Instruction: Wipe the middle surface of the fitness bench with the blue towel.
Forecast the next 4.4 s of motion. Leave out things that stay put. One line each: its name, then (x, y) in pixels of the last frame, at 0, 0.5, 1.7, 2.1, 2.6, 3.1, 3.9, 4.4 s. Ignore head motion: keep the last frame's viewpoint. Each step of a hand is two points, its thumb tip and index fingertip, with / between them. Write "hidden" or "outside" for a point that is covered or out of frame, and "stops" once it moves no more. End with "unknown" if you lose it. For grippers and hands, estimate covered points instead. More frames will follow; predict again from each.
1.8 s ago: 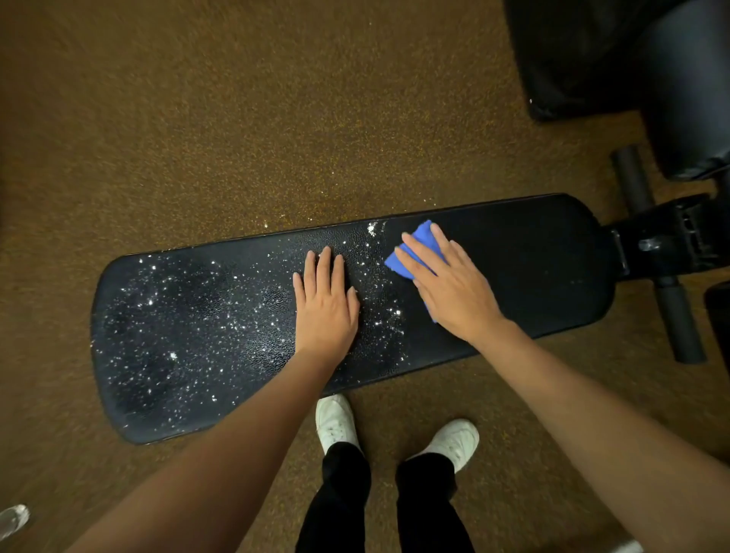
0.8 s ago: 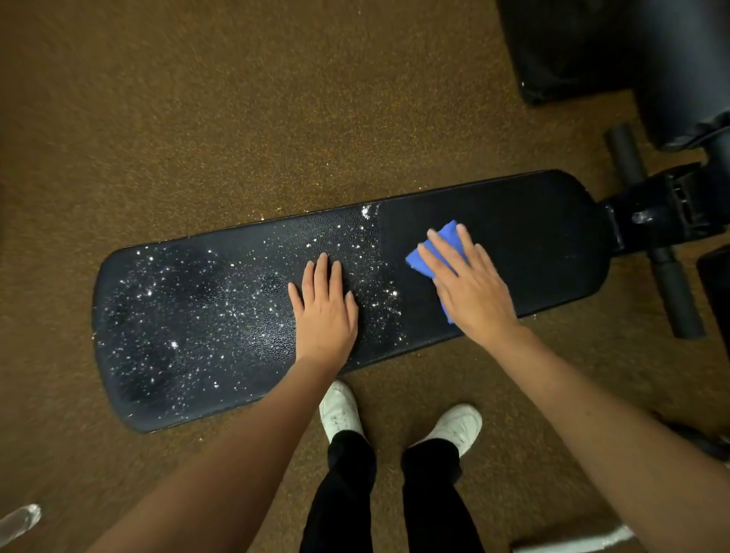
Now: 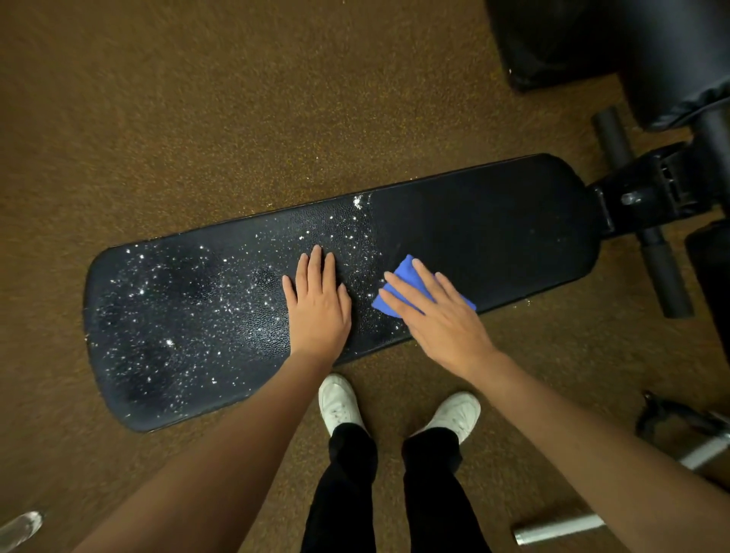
blue towel: (419, 298) (410, 314) (398, 316) (421, 265) (406, 252) (386, 266) (429, 248) (413, 238)
left hand: (343, 283)/(328, 258) (337, 284)/(327, 256) (328, 284)/(320, 260) (332, 274)/(323, 250) (314, 253)/(304, 230) stops
right hand: (414, 316)/(388, 286) (407, 329)/(382, 298) (385, 324)/(378, 288) (403, 270)/(404, 236) (393, 263)/(377, 236) (378, 275)/(356, 247) (415, 258)/(402, 224) (398, 245)/(389, 213)

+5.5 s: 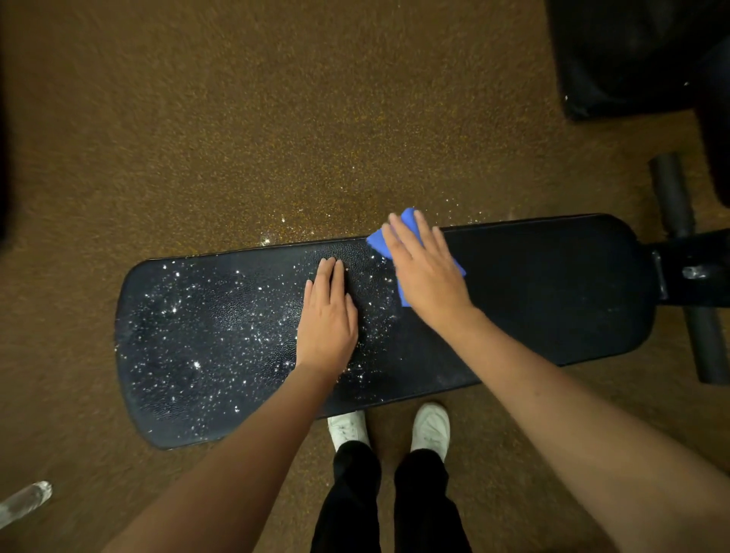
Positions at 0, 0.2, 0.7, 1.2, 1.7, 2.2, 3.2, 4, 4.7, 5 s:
blue towel: (413, 253) (435, 240) (400, 236) (423, 243) (431, 240) (429, 257) (402, 265) (423, 264) (420, 296) (411, 288)
left hand: (347, 293)/(335, 263) (348, 294)/(336, 263) (345, 293)/(332, 263) (346, 291)/(333, 263) (346, 294)/(334, 264) (350, 298)/(338, 268) (346, 319)/(335, 290) (342, 317)/(333, 284) stops
right hand: (408, 259)/(395, 228) (421, 251)/(419, 204) (387, 232)/(383, 193) (409, 243)/(402, 219) (414, 250)/(409, 212) (421, 275)/(406, 228) (396, 279)/(380, 228) (418, 274)/(402, 229) (421, 305)/(392, 272) (410, 305)/(389, 259)

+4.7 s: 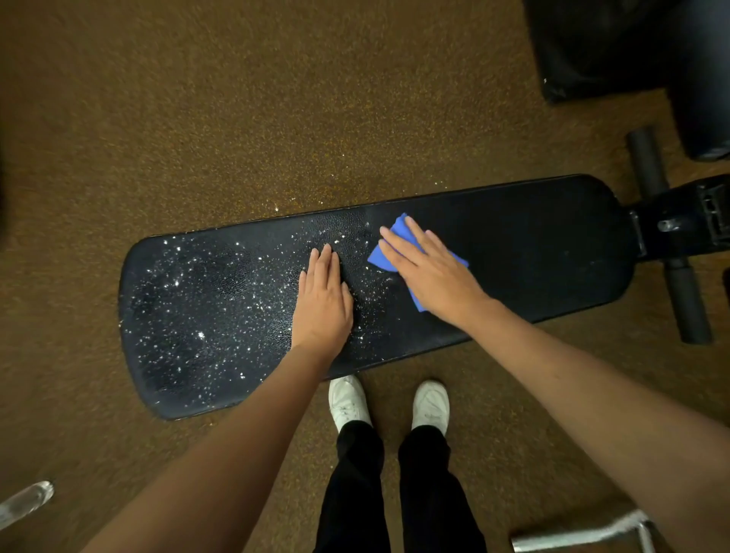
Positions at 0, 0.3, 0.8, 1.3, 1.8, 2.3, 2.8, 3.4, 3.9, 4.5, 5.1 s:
blue towel: (414, 259) (406, 252) (406, 280) (413, 304) (428, 313) (444, 318) (450, 332) (461, 308) (480, 265) (446, 274) (407, 273)
left hand: (342, 281)/(330, 250) (341, 282)/(330, 251) (341, 283)/(329, 251) (343, 286)/(331, 254) (342, 288)/(332, 255) (342, 290)/(332, 255) (346, 292)/(333, 259) (351, 297)/(336, 264) (357, 292)/(338, 262) (357, 292)/(336, 262) (345, 284)/(327, 254)
right hand: (415, 268)/(387, 237) (405, 269)/(383, 225) (403, 295)/(380, 259) (416, 313)/(387, 277) (433, 323)/(405, 286) (452, 332)/(421, 290) (465, 354)/(425, 305) (456, 323)/(444, 278) (468, 268)/(469, 230) (437, 291)/(426, 251) (407, 286)/(383, 249)

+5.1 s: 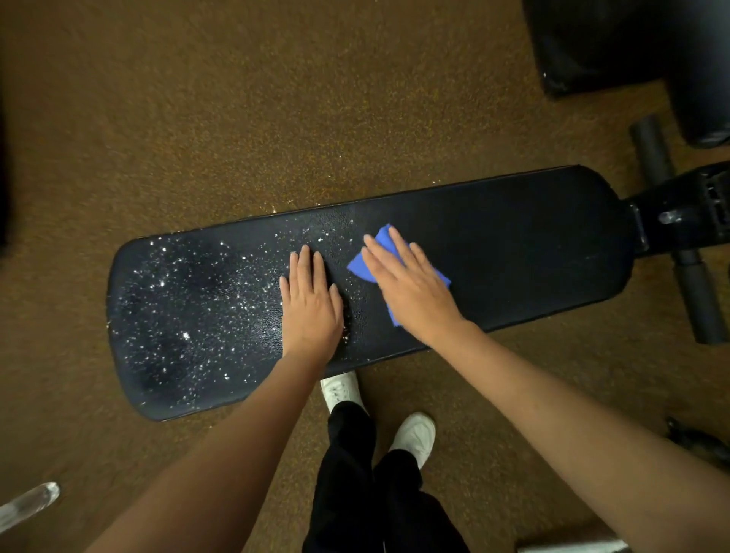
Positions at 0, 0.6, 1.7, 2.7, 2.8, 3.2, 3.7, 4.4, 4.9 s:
blue towel: (395, 271) (380, 226) (407, 219) (409, 241) (413, 233) (406, 266) (419, 270) (379, 311) (362, 333)
left hand: (330, 283)/(313, 252) (325, 282)/(312, 251) (320, 284)/(312, 252) (319, 287)/(309, 255) (318, 294)/(309, 261) (320, 292)/(308, 261) (324, 314)/(316, 281) (317, 313)/(306, 279) (309, 321)/(298, 290)
right hand: (395, 285)/(370, 247) (380, 231)/(359, 196) (400, 226)/(392, 185) (409, 251)/(383, 212) (406, 243)/(393, 198) (407, 279)/(381, 237) (412, 279)/(399, 238) (369, 320)/(355, 281) (355, 346)/(340, 301)

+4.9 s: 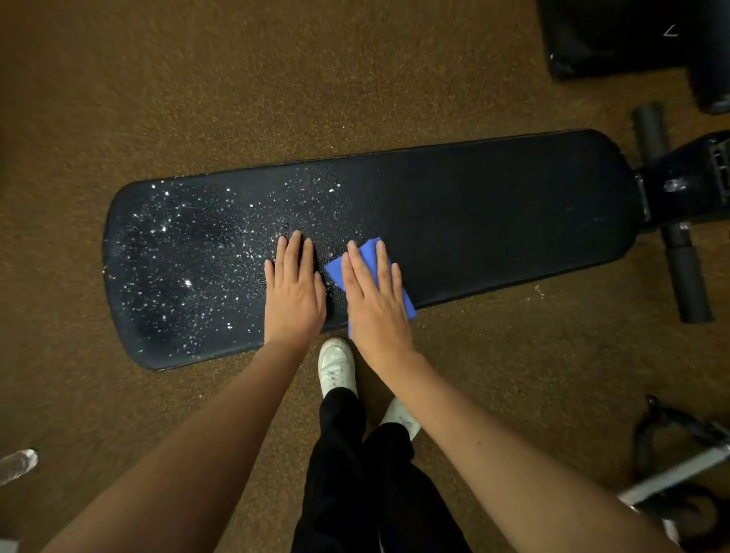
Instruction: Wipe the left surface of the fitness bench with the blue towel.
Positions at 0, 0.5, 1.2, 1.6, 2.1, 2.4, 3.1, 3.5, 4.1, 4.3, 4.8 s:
blue towel: (368, 285) (381, 234) (365, 211) (352, 205) (333, 193) (365, 190) (343, 187) (349, 212) (350, 220) (359, 244) (356, 285)
left hand: (317, 270)/(304, 241) (313, 267)/(304, 237) (391, 211)/(378, 187) (379, 210)/(364, 181) (352, 190)/(345, 169) (385, 194)/(387, 171) (362, 189)/(362, 165) (360, 219)/(370, 192) (363, 226)/(370, 201) (375, 253)/(384, 222) (370, 296)/(383, 261)
right hand: (361, 298)/(348, 252) (365, 239)/(369, 196) (423, 248)/(428, 209) (410, 248)/(424, 211) (402, 244)/(424, 209) (399, 249)/(420, 214) (404, 248)/(423, 213) (402, 261)/(420, 226) (404, 263)/(419, 224) (402, 263)/(419, 225) (408, 267)/(420, 226)

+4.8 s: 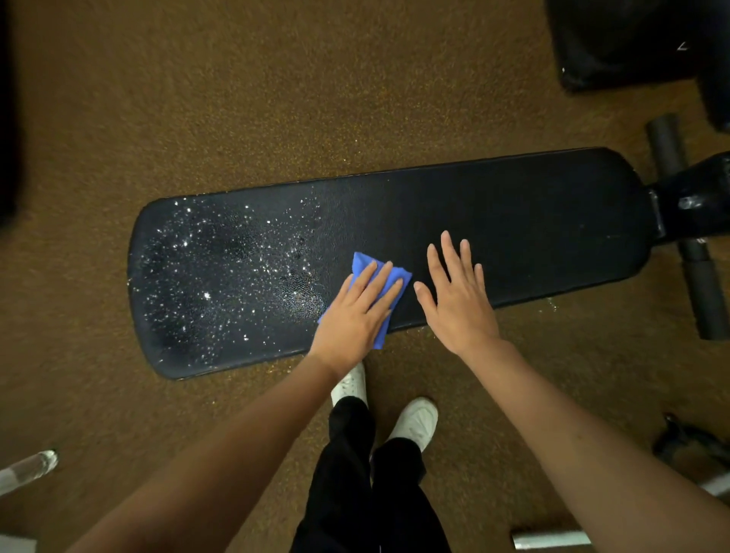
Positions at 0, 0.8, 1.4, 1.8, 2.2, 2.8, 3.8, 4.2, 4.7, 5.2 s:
blue towel: (368, 299) (350, 308) (352, 282) (329, 276) (357, 285) (318, 225) (324, 187) (319, 197) (344, 203) (317, 228)
left hand: (382, 309)/(395, 275) (374, 310)/(366, 280) (377, 276)/(362, 251) (352, 271)/(339, 247) (377, 288)/(374, 260) (335, 220)/(324, 200) (343, 173)/(334, 157) (337, 194)/(334, 178) (362, 205)/(363, 185) (334, 229)/(336, 206)
right hand: (420, 282)/(432, 242) (420, 284)/(433, 246) (408, 303)/(419, 263) (403, 303)/(418, 262) (408, 300)/(419, 260) (399, 296)/(416, 259) (394, 293)/(416, 257) stops

